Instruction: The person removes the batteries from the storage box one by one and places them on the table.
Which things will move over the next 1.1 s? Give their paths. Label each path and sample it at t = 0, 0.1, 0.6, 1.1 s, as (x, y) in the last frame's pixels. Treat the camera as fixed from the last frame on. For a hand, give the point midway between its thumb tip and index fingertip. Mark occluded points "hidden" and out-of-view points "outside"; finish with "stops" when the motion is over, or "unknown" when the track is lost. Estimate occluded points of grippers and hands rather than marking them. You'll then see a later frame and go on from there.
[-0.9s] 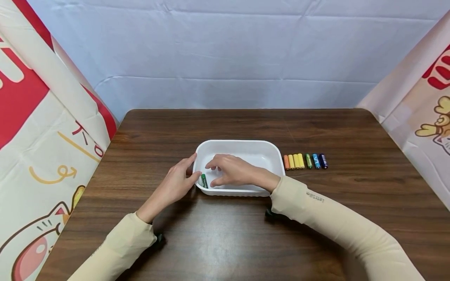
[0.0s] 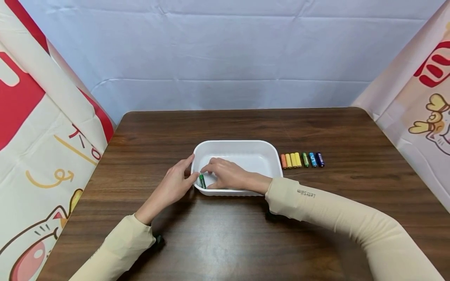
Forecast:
green and black battery: (202, 181) (202, 181) (203, 180) (207, 172)

